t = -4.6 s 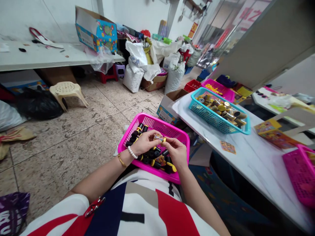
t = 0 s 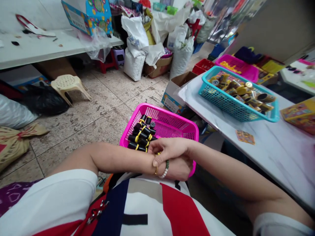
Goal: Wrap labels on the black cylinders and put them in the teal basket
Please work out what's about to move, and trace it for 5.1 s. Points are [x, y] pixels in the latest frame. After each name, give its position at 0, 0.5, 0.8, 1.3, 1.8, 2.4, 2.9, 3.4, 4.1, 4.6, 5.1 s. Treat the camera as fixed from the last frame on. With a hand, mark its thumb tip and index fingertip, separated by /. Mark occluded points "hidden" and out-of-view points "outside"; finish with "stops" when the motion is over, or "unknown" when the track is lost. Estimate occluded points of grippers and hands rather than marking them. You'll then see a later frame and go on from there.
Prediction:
yellow printed label: hidden hidden hidden hidden hidden hidden [166, 137] [163, 137] [169, 133] [167, 134] [165, 130]
right hand: [155, 172]/[151, 160] [153, 167]/[152, 149] [148, 171]/[145, 152] [172, 144]/[171, 141] [171, 151]/[166, 150] [171, 149]/[169, 149] [174, 134]/[172, 133] [169, 147]/[169, 143] [174, 131]/[173, 140] [171, 135]/[169, 141] [167, 133]/[167, 134]

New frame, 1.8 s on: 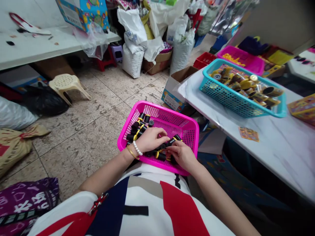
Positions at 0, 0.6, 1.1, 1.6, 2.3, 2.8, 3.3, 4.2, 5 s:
yellow printed label: hidden hidden [165, 135] [162, 135] [168, 132] [166, 132] [163, 129] [156, 127] [161, 125]
left hand: [170, 138]/[169, 139] [164, 147]/[163, 149] [165, 132]/[163, 137] [163, 133]/[162, 134] [163, 131]/[163, 131] [166, 135]/[164, 134] [164, 131]/[163, 130] [158, 126]/[156, 125] [156, 123]/[156, 124]
right hand: [170, 149]/[166, 149] [170, 147]/[169, 147] [173, 132]/[171, 131] [169, 145]/[168, 142] [173, 129]/[172, 139] [170, 133]/[168, 140] [166, 132]/[165, 132] [167, 129]/[168, 122] [164, 129]/[170, 125]

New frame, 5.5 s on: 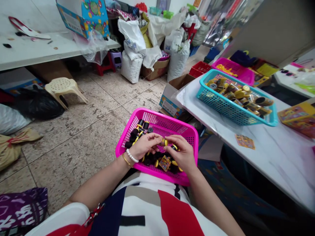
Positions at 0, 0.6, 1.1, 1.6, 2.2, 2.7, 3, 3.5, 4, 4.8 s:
black cylinder with yellow cap: [163, 142] [158, 140] [164, 143] [159, 146] [267, 88] hidden hidden hidden hidden hidden
yellow printed label: [161, 142] [157, 140] [163, 142] [159, 145] [267, 88] hidden hidden hidden hidden hidden
yellow printed label: [165, 163] [165, 163] [165, 163] [165, 163] [165, 163] [165, 163] [165, 163] [165, 163] [167, 163] [162, 144]
left hand: [165, 140]/[164, 140] [164, 141]/[164, 139] [162, 137]/[161, 143] [162, 137]/[160, 146] [162, 139]/[163, 142] [161, 136]/[159, 138] [157, 132]/[156, 129] [154, 145]/[153, 145] [166, 163]/[163, 155] [162, 140]/[160, 144]
right hand: [165, 146]/[165, 139] [162, 145]/[163, 140] [167, 146]/[168, 143] [162, 149]/[161, 145] [254, 91]/[259, 83] [177, 146]/[175, 143] [174, 143]/[169, 133] [164, 149]/[162, 147] [164, 144]/[163, 143] [166, 142]/[166, 147]

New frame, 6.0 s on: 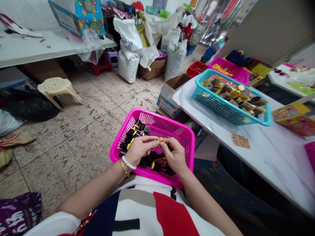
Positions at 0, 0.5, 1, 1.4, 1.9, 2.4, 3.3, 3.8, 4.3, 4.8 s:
black cylinder with yellow cap: hidden [162, 144] [166, 140] [164, 141] [164, 140] [163, 140] [157, 144] [158, 145] [157, 150] [157, 149]
yellow printed label: [159, 140] [155, 137] [155, 138] [155, 139] [155, 138] [155, 139] [156, 143] [157, 144] [155, 150] [168, 140]
left hand: [160, 141]/[159, 141] [153, 136]/[152, 136] [155, 138]/[154, 137] [155, 138]/[153, 138] [153, 137]/[152, 137] [153, 136]/[153, 137] [161, 145]/[162, 141] [159, 140]/[157, 145] [159, 141]/[159, 149] [158, 140]/[158, 149]
right hand: [163, 143]/[163, 145] [163, 146]/[162, 141] [167, 140]/[166, 136] [164, 143]/[166, 138] [164, 141]/[165, 139] [160, 143]/[163, 138] [161, 148]/[162, 143] [162, 147]/[162, 142] [162, 150]/[161, 147] [155, 154]/[156, 146]

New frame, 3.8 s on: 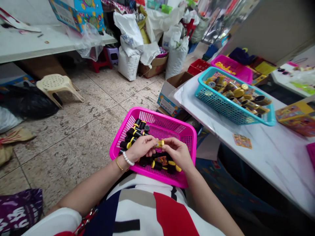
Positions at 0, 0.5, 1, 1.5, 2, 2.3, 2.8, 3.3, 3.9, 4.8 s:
black cylinder with yellow cap: [159, 144] [158, 149] [158, 148] [184, 129] [200, 118] [260, 90] hidden hidden hidden hidden
yellow printed label: [158, 144] [157, 149] [170, 139] [184, 129] [199, 117] [260, 90] hidden hidden hidden hidden
yellow printed label: [161, 161] [161, 161] [161, 161] [161, 161] [161, 161] [161, 161] [161, 161] [161, 161] [162, 160] [161, 142]
left hand: [160, 139]/[158, 144] [160, 140]/[160, 148] [159, 139]/[159, 148] [165, 140]/[162, 138] [163, 144]/[160, 137] [161, 138]/[159, 138] [159, 136]/[157, 137] [159, 141]/[158, 141] [161, 155]/[161, 157] [163, 145]/[161, 151]
right hand: [163, 146]/[163, 141] [163, 149]/[163, 146] [156, 153]/[157, 145] [189, 131]/[189, 126] [204, 122]/[204, 117] [245, 99]/[255, 90] [171, 145]/[168, 142] [163, 154]/[163, 154] [165, 154]/[163, 154] [171, 143]/[169, 140]

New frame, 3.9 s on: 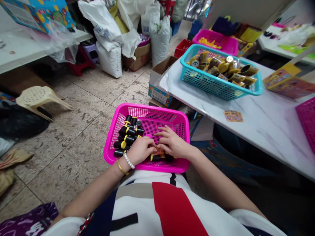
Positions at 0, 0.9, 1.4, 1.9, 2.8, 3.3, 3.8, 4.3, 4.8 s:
yellow printed label: [158, 152] [153, 134] [156, 138] [157, 137] [151, 135] [151, 134] stops
left hand: [156, 148]/[156, 150] [154, 138]/[153, 144] [151, 135]/[152, 138] [152, 137]/[154, 136] [148, 132]/[147, 133] [148, 132]/[146, 132] [148, 132]/[147, 132] [147, 131]/[145, 131] [146, 130]/[146, 132]
right hand: [159, 146]/[158, 146] [162, 134]/[160, 131] [161, 132]/[161, 139] [161, 133]/[161, 141] [164, 134]/[165, 134] [162, 145]/[158, 143] [161, 140]/[155, 134] [161, 133]/[163, 128] [154, 134]/[162, 131]

